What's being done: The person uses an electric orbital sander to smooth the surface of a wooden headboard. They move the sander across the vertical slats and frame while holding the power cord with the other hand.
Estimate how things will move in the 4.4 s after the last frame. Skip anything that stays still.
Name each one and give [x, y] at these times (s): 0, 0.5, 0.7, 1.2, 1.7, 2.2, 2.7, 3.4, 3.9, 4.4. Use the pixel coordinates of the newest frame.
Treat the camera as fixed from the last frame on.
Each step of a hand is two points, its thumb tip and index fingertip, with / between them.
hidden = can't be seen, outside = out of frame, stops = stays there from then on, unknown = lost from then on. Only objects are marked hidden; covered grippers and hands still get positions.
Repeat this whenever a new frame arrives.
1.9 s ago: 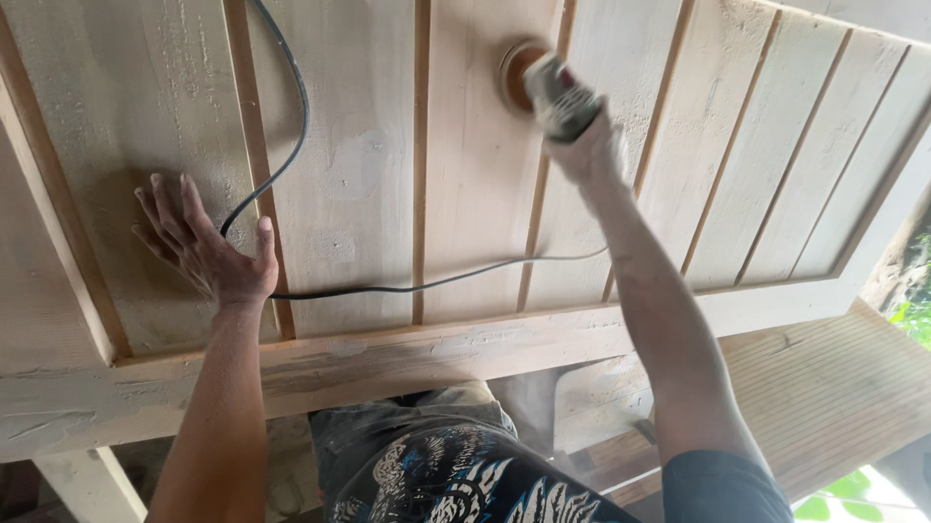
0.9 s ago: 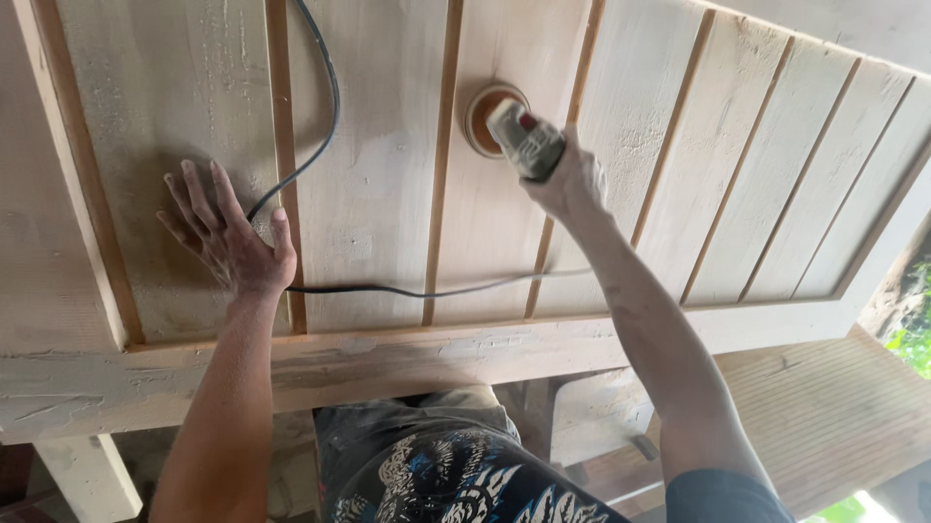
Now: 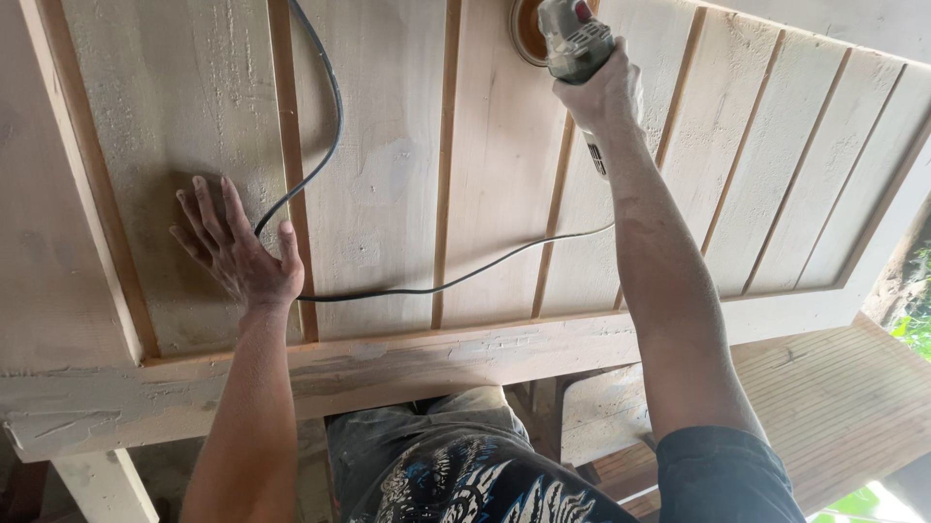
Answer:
electric sander with orange disc: [576, 46] [606, 53] [562, 41] [583, 26] [565, 37] [529, 10] [504, 3] [557, 134] [546, 67] [520, 177]
black power cord: [308, 298] [314, 306] [315, 302] [314, 292] [317, 288] [314, 292] [319, 293] [309, 276] [258, 253] [264, 279]
left hand: [286, 221]/[223, 181] [290, 229]/[229, 191] [293, 223]/[232, 186] [290, 216]/[227, 178] [293, 209]/[240, 180] [287, 211]/[241, 185] [286, 212]/[245, 187] [246, 220]/[258, 211] [240, 212]/[252, 213] [238, 268]/[281, 283]
right hand: [561, 84]/[599, 49] [578, 81]/[623, 62] [539, 70]/[580, 38] [566, 59]/[609, 20] [545, 72]/[582, 41] [522, 54]/outside [486, 42]/outside [547, 163]/[569, 139] [585, 27]/[553, 49] [546, 157]/[532, 166]

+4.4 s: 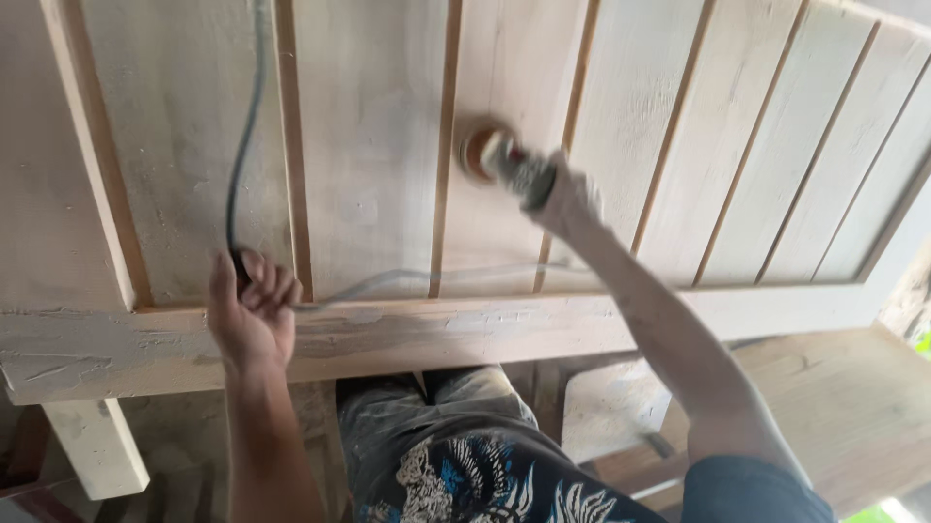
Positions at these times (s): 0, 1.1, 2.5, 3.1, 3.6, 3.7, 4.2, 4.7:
electric sander with orange disc: [521, 171] [461, 165] [373, 199] [356, 185] [423, 158] [450, 117] [428, 164] [394, 172]
black power cord: [239, 264] [174, 247] [80, 345] [158, 332] [184, 341] [204, 341] [78, 341] [73, 325]
left hand: [212, 251]/[258, 269] [151, 266]/[190, 219] [57, 368]/[100, 260] [156, 360]/[170, 269] [181, 357]/[195, 270] [196, 368]/[207, 276] [67, 364]/[108, 273] [59, 348]/[105, 257]
right hand: [550, 153]/[535, 160] [453, 194]/[473, 157] [392, 227]/[395, 190] [378, 213]/[381, 175] [415, 184]/[428, 133] [431, 156]/[453, 100] [427, 189]/[437, 141] [399, 198]/[409, 163]

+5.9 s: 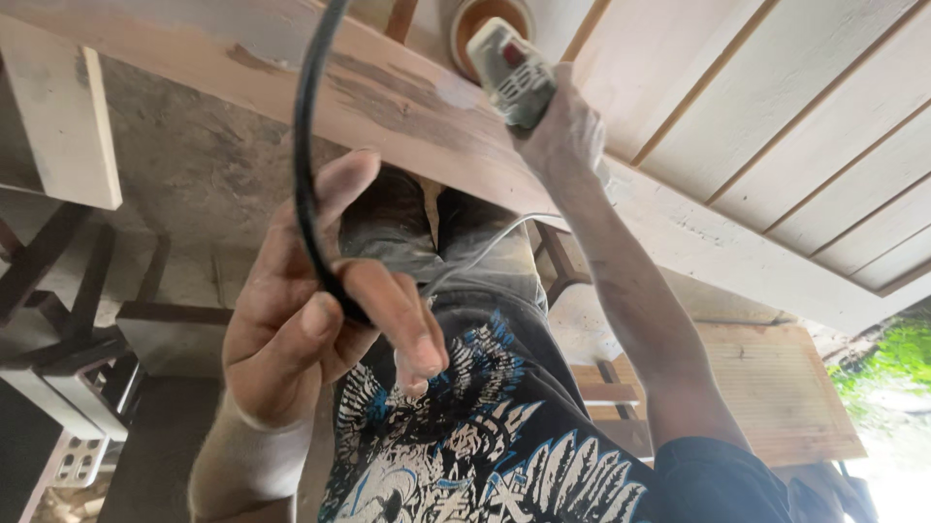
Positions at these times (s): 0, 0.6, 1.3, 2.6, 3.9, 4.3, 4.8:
electric sander with orange disc: [518, 84] outside [549, 61] outside outside outside outside
black power cord: [314, 254] [166, 271] [242, 262] [325, 62] [339, 43] [342, 16] [357, 11]
left hand: [321, 291]/[357, 156] [219, 339]/[263, 215] [405, 510]/[500, 425] outside outside outside outside
right hand: [515, 117]/[549, 87] [555, 14]/outside [566, 96]/[594, 42] outside outside [838, 6]/outside outside

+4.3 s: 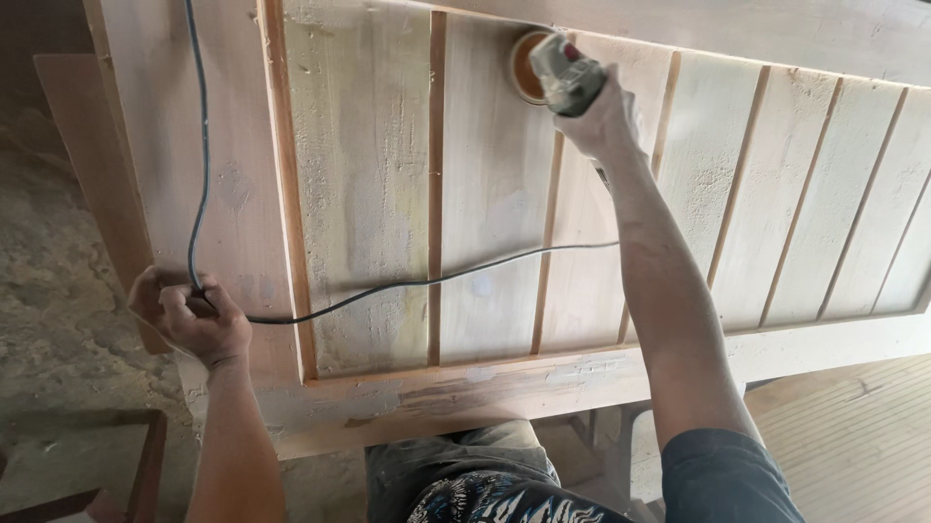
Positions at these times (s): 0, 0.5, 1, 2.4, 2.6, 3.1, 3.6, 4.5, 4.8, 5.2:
electric sander with orange disc: [570, 81] [472, 65] [548, 78] [512, 150] [489, 223] [499, 95] [499, 206] [510, 264] [526, 113] [495, 95]
black power cord: [259, 320] [265, 312] [260, 316] [234, 317] [236, 322] [238, 323] [318, 351] [326, 379] stops
left hand: [203, 276]/[198, 288] [203, 276]/[202, 284] [197, 287]/[193, 290] [159, 279]/[146, 272] [163, 277]/[146, 263] [178, 282]/[159, 272] [331, 363]/[305, 355] [327, 350]/[304, 327] [332, 347]/[314, 335] [344, 355]/[322, 346]
right hand: [554, 116]/[592, 79] [475, 107]/[500, 51] [535, 114]/[569, 76] [509, 169]/[540, 133] [499, 240]/[515, 208] [496, 125]/[522, 84] [511, 237]/[521, 200] [519, 269]/[526, 241] [520, 146]/[546, 112] [494, 113]/[516, 83]

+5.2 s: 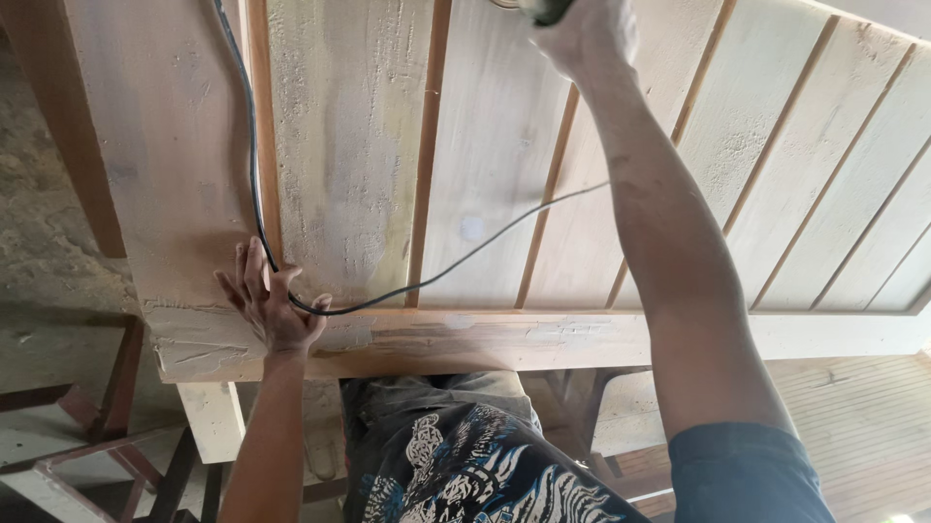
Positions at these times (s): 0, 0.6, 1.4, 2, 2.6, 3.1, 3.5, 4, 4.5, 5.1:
electric sander with orange disc: [544, 9] [627, 32] [604, 67] [614, 94] [622, 47] [587, 130] [518, 184] [551, 80] [523, 181] [446, 194]
black power cord: [303, 305] [310, 302] [317, 304] [322, 306] [321, 295] [318, 306] [315, 301] [309, 302] [359, 332] [359, 326]
left hand: [322, 288]/[300, 273] [331, 278]/[300, 288] [333, 278]/[296, 267] [333, 276]/[300, 276] [324, 266]/[300, 271] [322, 288]/[294, 252] [320, 281]/[290, 245] [309, 277]/[274, 231] [318, 325]/[379, 307] [350, 332]/[372, 310]
right hand: [538, 32]/outside [593, 70]/[655, 19] [583, 102]/[631, 65] [586, 119]/[647, 79] [607, 63]/[646, 33] [564, 167]/[597, 126] [532, 202]/[541, 171] [534, 103]/[567, 69] [523, 205]/[549, 169] [468, 213]/[475, 179]

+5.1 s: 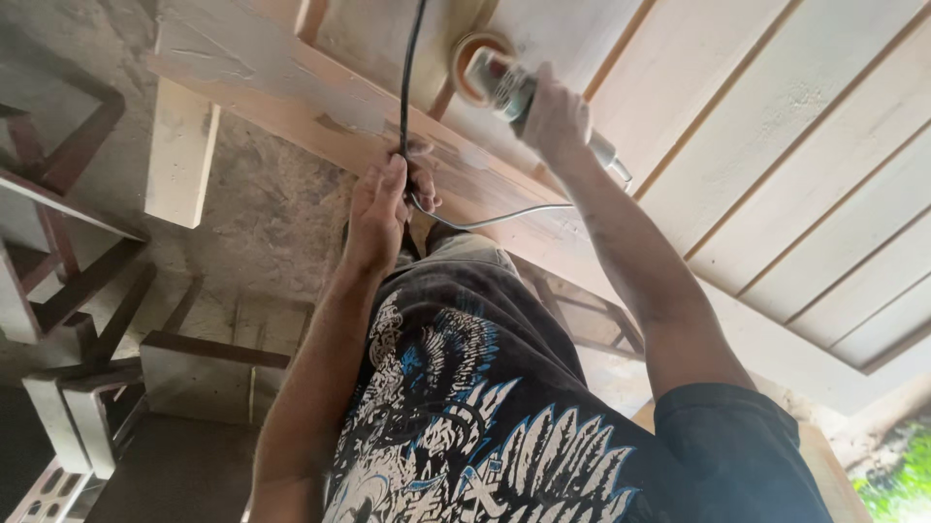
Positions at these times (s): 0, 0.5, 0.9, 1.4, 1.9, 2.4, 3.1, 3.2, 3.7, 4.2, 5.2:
electric sander with orange disc: [509, 90] [524, 117] [597, 85] [547, 152] [602, 74] [586, 88] [580, 142] [590, 122] [644, 59] [540, 143] [567, 61]
black power cord: [404, 157] [426, 161] [472, 189] [466, 191] [457, 173] [471, 173] [481, 175] [483, 178] [486, 181] [477, 176] [437, 158]
left hand: [395, 157]/[423, 147] [420, 161]/[450, 154] [471, 196]/[489, 196] [465, 198]/[483, 203] [453, 177]/[473, 186] [467, 172]/[483, 181] [478, 178]/[495, 187] [478, 176]/[497, 184] [467, 168]/[495, 178] [442, 169]/[490, 176] [403, 151]/[448, 136]
right hand: [523, 120]/[545, 84] [523, 136]/[552, 106] [578, 113]/[623, 92] [538, 176]/[571, 143] [581, 106]/[644, 59] [584, 107]/[616, 76] [578, 160]/[607, 136] [588, 142]/[621, 116] [636, 70]/[674, 50] [550, 164]/[573, 126] [569, 96]/[596, 56]

